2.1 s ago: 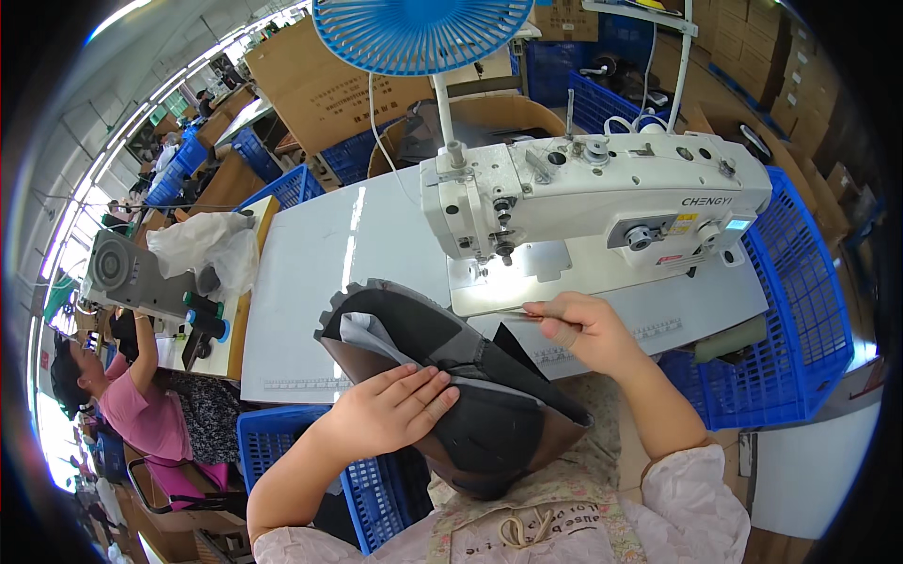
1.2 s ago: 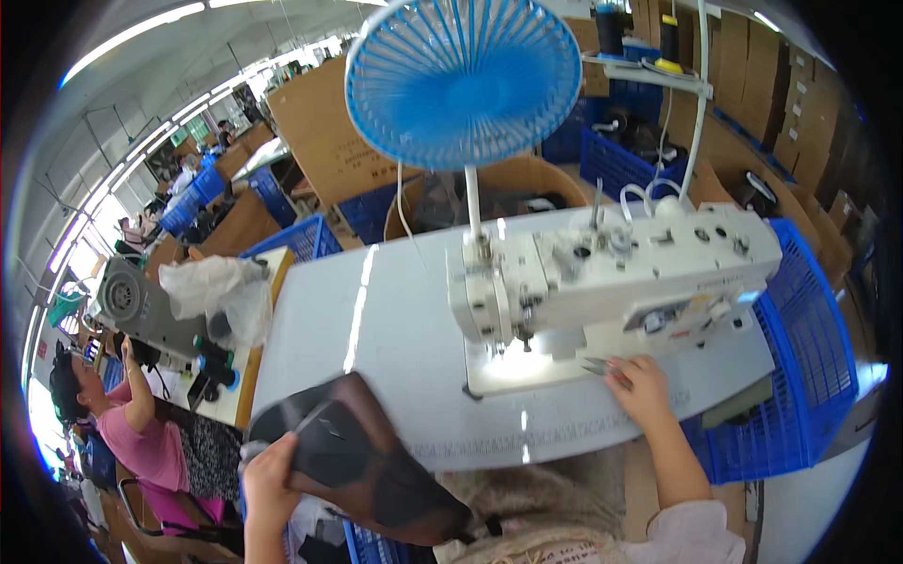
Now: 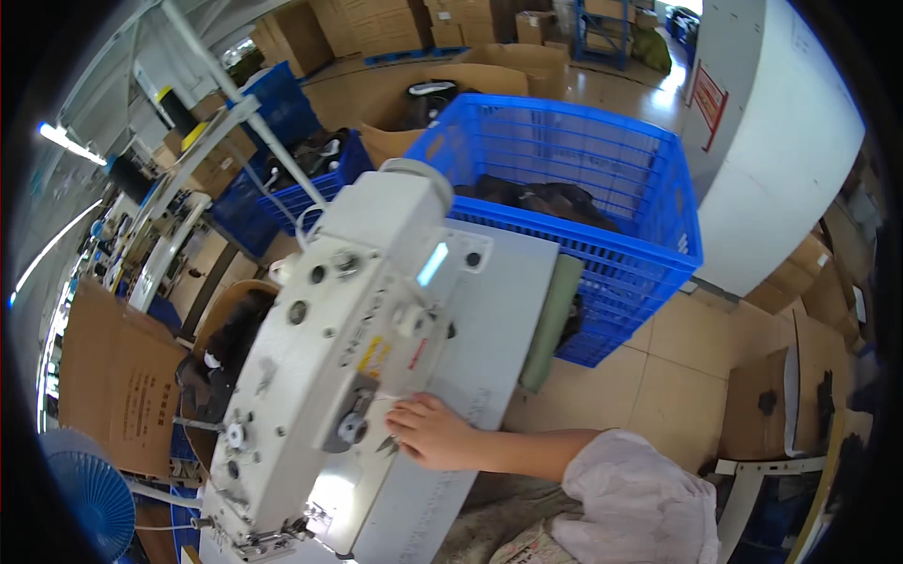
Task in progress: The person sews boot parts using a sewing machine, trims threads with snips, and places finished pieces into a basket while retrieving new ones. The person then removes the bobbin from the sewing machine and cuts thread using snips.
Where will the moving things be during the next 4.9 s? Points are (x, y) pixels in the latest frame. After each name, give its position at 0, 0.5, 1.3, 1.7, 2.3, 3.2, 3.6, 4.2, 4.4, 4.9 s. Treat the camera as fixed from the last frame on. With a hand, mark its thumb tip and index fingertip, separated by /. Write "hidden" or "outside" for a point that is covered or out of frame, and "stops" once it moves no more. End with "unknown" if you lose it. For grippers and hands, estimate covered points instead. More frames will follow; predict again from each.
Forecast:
brown and black boot upper: (550, 202) (551, 199) (578, 180) (601, 179) (462, 470) (406, 563) outside outside outside outside
left hand: outside (484, 469)/(469, 433) (481, 468)/(469, 432) (495, 462)/(471, 420) (487, 561)/(424, 531) unknown
right hand: (410, 439)/(402, 426) (580, 196)/(576, 195) (595, 133)/(601, 130) (725, 45)/(727, 57) (647, 333)/(624, 346) outside/(435, 560) outside outside outside outside

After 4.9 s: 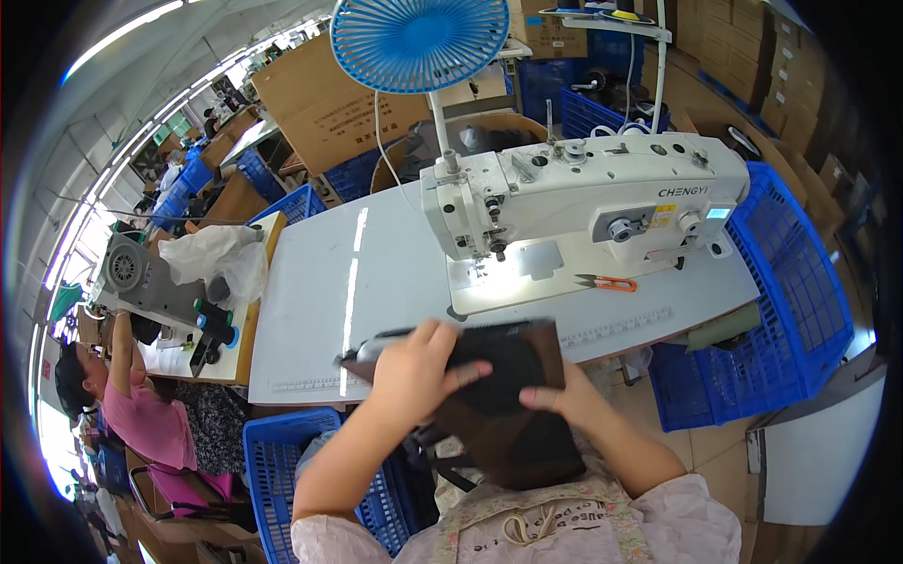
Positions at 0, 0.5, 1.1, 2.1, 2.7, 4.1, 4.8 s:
brown and black boot upper: (497, 395) (507, 348) (504, 356) (512, 370) (511, 374) (502, 356) (509, 349)
left hand: (481, 373)/(453, 344) (447, 334)/(487, 285) (457, 343)/(475, 315) (468, 318)/(467, 303) (471, 308)/(449, 304) (471, 304)/(453, 296) (471, 281)/(471, 260)
right hand: (521, 397)/(517, 348) (539, 319)/(534, 309) (536, 320)/(540, 322) (490, 359)/(502, 323) (489, 357)/(507, 323) (491, 360)/(502, 310) (489, 327)/(505, 284)

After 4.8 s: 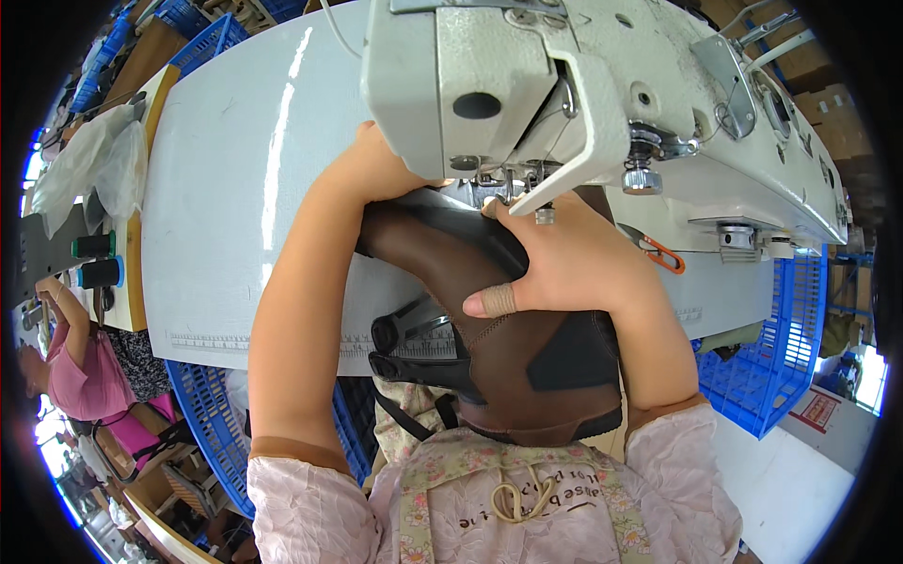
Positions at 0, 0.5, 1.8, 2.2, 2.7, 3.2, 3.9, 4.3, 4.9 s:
left hand: (445, 182)/(449, 139) (451, 173)/(461, 135) (446, 152)/(457, 122) (446, 158)/(457, 128) (454, 150)/(463, 120) (439, 156)/(447, 131) (438, 159)/(443, 138) unknown
right hand: (476, 307)/(508, 211) (477, 301)/(510, 207) (477, 299)/(511, 214) (477, 300)/(521, 222) (478, 300)/(515, 214) (477, 299)/(529, 243) stops

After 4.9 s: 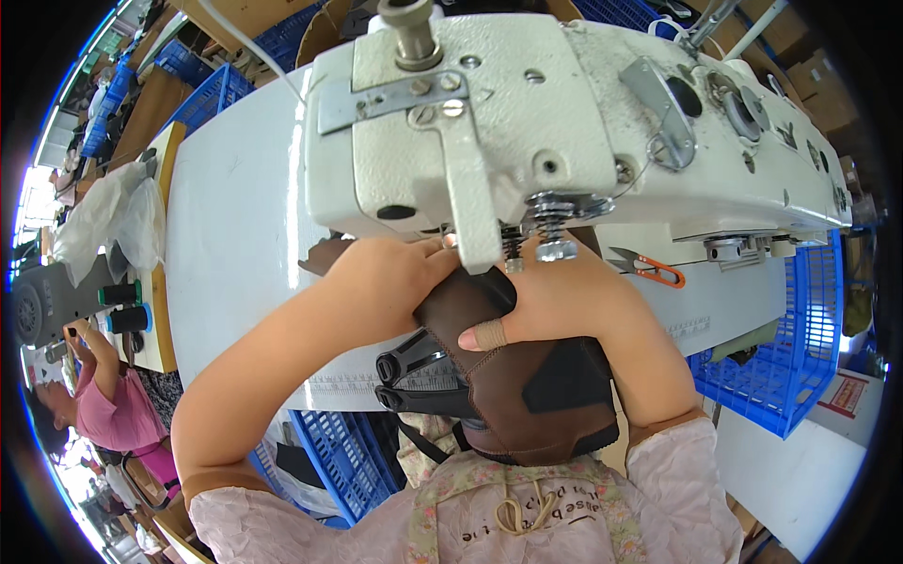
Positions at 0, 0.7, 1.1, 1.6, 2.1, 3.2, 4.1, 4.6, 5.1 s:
brown and black boot upper: (505, 360) (508, 340) (503, 342) (486, 344) (487, 341) (485, 326) (486, 325) (485, 322) (466, 403)
left hand: (412, 307)/(446, 259) (419, 289)/(446, 263) (409, 287)/(439, 272) (402, 283)/(447, 264) (401, 276)/(446, 258) (397, 262)/(438, 236) (398, 265)/(435, 237) (398, 264)/(447, 231) (386, 390)/(430, 355)
right hand: (473, 345)/(525, 276) (478, 212)/(479, 182) (476, 208)/(479, 183) (483, 223)/(486, 201) (490, 223)/(491, 206) (501, 231)/(502, 219) (512, 240)/(513, 230) (505, 226)/(509, 215) (504, 309)/(530, 302)

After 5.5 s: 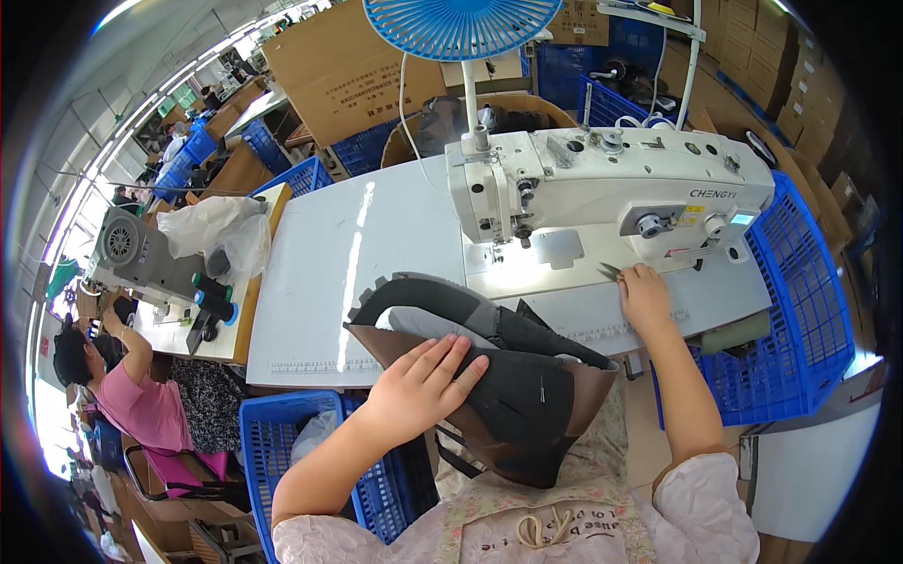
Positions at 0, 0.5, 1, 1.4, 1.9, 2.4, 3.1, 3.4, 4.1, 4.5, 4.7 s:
brown and black boot upper: (501, 381) (505, 392) (509, 395) (500, 391) (477, 374) (465, 356) (322, 201) hidden hidden hidden hidden
orange thread snips: (618, 275) (575, 297) (535, 318) (553, 258) (554, 273) (569, 274) (575, 292) (586, 290) (564, 275) (595, 276) (595, 276)
left hand: (450, 385)/(479, 359) (454, 402)/(486, 377) (461, 406)/(495, 383) (452, 406)/(484, 381) (442, 397)/(471, 368) (423, 378)/(450, 346) (329, 203)/(316, 186) (407, 160)/(397, 153) (378, 269)/(379, 269) (650, 352)/(670, 326) (658, 349)/(683, 322)
right hand: (622, 286)/(626, 280) (572, 298)/(562, 275) (542, 332)/(529, 303) (549, 285)/(537, 253) (546, 291)/(539, 270) (570, 285)/(567, 267) (576, 304)/(576, 284) (577, 303)/(577, 285) (563, 294)/(565, 276) (744, 264)/(749, 258) (797, 267)/(796, 266)

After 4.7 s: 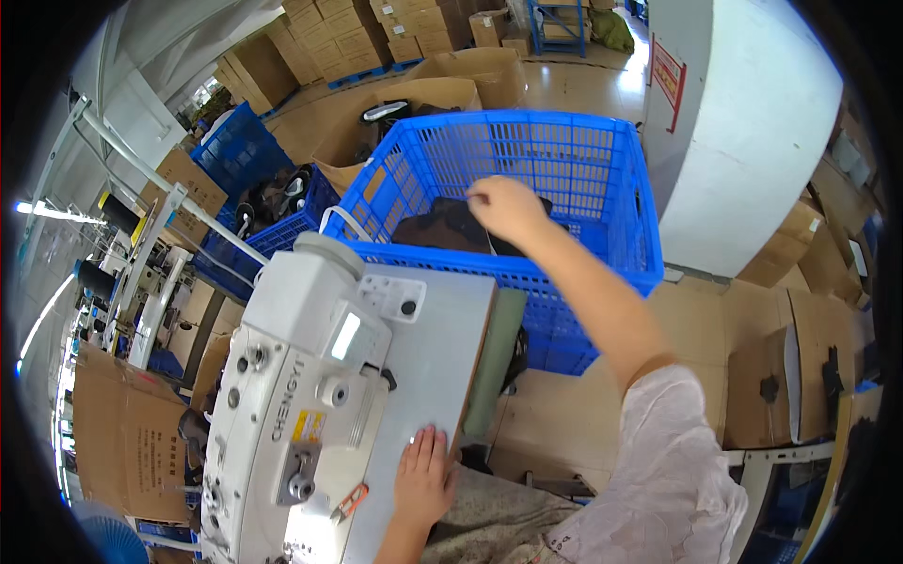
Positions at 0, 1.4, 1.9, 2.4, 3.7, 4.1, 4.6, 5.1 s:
brown and black boot upper: (459, 228) (494, 382) outside outside outside outside outside outside
orange thread snips: (348, 503) (348, 503) (348, 503) (348, 503) (360, 474) (361, 465) stops
left hand: (453, 471)/(440, 436) (433, 520)/(324, 461) outside outside outside outside outside outside
right hand: (473, 212)/(473, 209) (690, 440)/(672, 440) outside outside (379, 477)/(376, 474) outside outside (359, 555)/(341, 561)

